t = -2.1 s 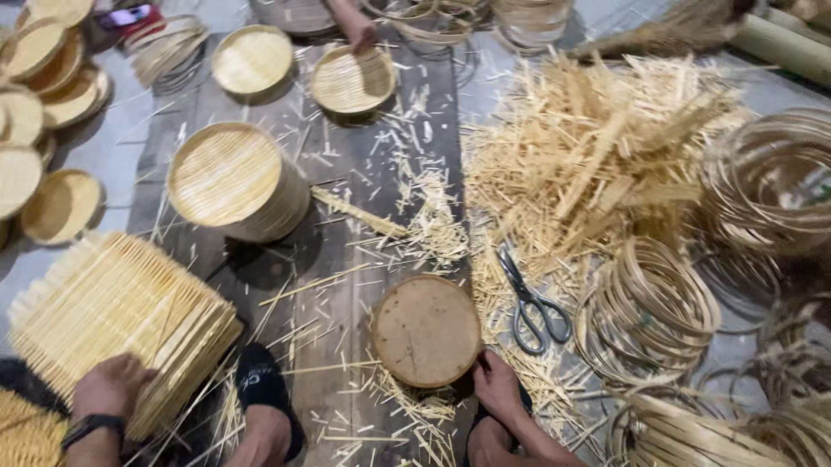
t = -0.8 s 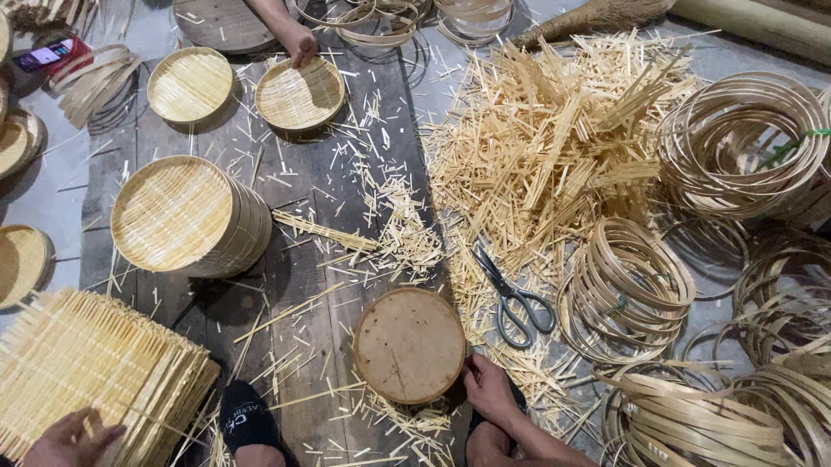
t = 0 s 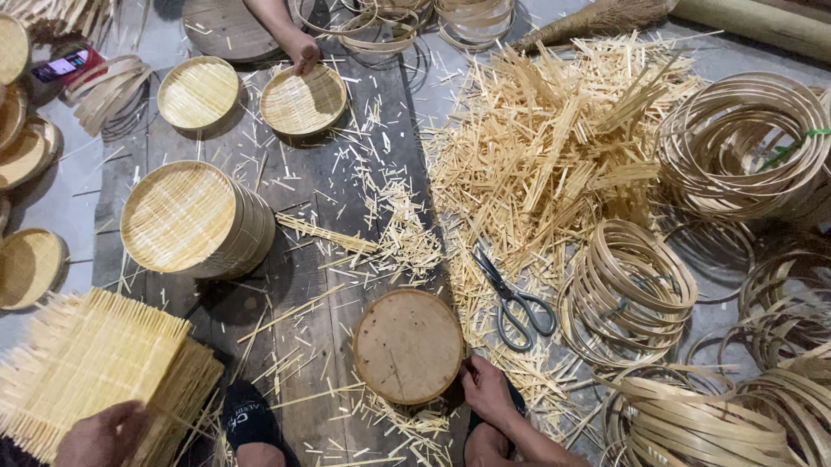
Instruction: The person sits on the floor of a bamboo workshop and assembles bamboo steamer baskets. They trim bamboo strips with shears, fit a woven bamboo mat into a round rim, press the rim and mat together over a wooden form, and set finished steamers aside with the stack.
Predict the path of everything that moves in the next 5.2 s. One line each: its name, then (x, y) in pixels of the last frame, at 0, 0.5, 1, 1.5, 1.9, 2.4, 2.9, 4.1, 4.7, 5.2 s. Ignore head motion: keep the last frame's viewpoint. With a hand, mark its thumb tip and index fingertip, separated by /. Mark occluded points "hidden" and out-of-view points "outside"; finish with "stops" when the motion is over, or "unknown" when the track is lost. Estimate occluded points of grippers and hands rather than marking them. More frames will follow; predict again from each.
square woven bamboo mat: (88, 371) (30, 353) (406, 331) (413, 345) (404, 346) (388, 336) (386, 330) (386, 331) (387, 325) (377, 338)
curved bamboo rim strip: hidden hidden hidden hidden hidden hidden hidden hidden (637, 289) (643, 219)
left hand: (163, 393)/(152, 381) (70, 380)/(40, 358) (371, 406)/(397, 379) (352, 348)/(348, 348) (352, 354)/(346, 350) (338, 350)/(328, 350) (341, 350)/(328, 346) (386, 387)/(400, 336) (392, 382)/(402, 325) (429, 316)/(407, 279)
right hand: (460, 367)/(464, 367) (458, 366)/(460, 365) (480, 313)/(457, 319) (455, 338)/(457, 321) (445, 336)/(450, 321) (438, 330)/(441, 322) (439, 326)/(442, 315) (614, 321)/(617, 314) (641, 327)/(644, 318) (677, 285)/(654, 294)

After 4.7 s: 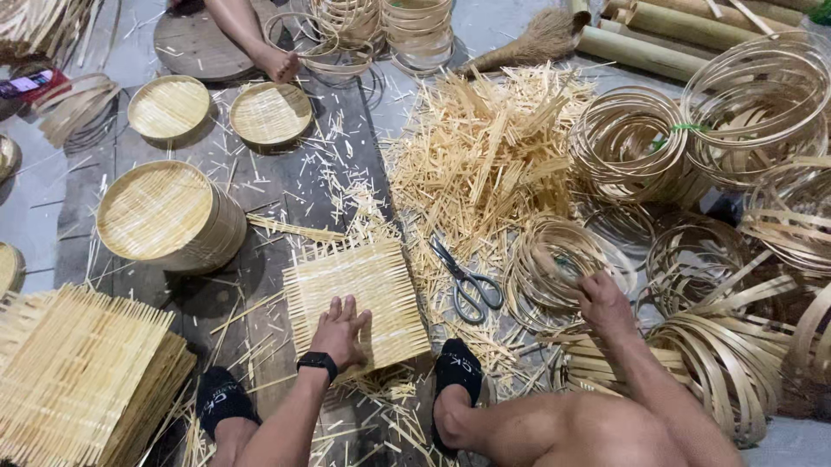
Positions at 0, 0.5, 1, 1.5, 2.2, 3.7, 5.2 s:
curved bamboo rim strip: (565, 263) (550, 187) (407, 294) (362, 212) (381, 289) (393, 379) (369, 311)
left hand: (362, 365)/(368, 312) (392, 294)/(371, 266) (310, 264)/(333, 261) (383, 308)/(382, 296) (284, 241)/(306, 252) (316, 257)/(337, 306) (303, 285)/(303, 286)
right hand: (571, 294)/(573, 287) (578, 234)/(565, 246) (452, 189)/(437, 212) (439, 181)/(407, 198) (426, 205)/(438, 242) (353, 310)/(339, 296) (410, 268)/(413, 257)

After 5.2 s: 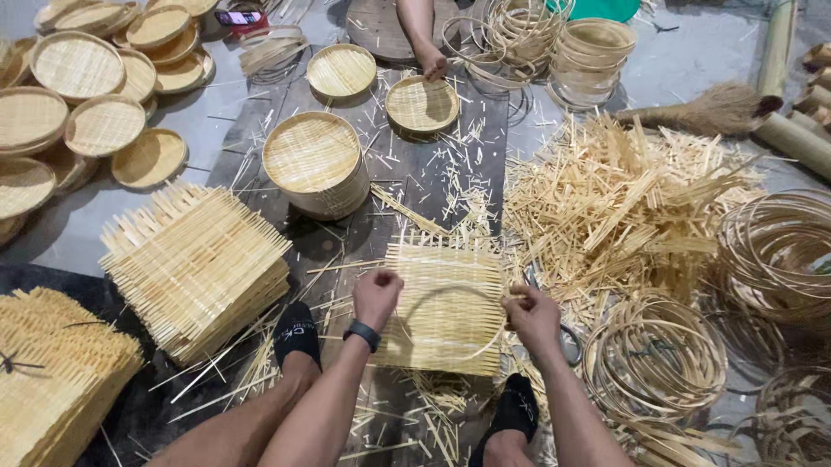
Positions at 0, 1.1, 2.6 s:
left hand: (400, 274)/(398, 275) (390, 299)/(385, 301) (394, 309)/(387, 304)
right hand: (503, 300)/(508, 290) (488, 314)/(491, 307) (483, 312)/(488, 310)

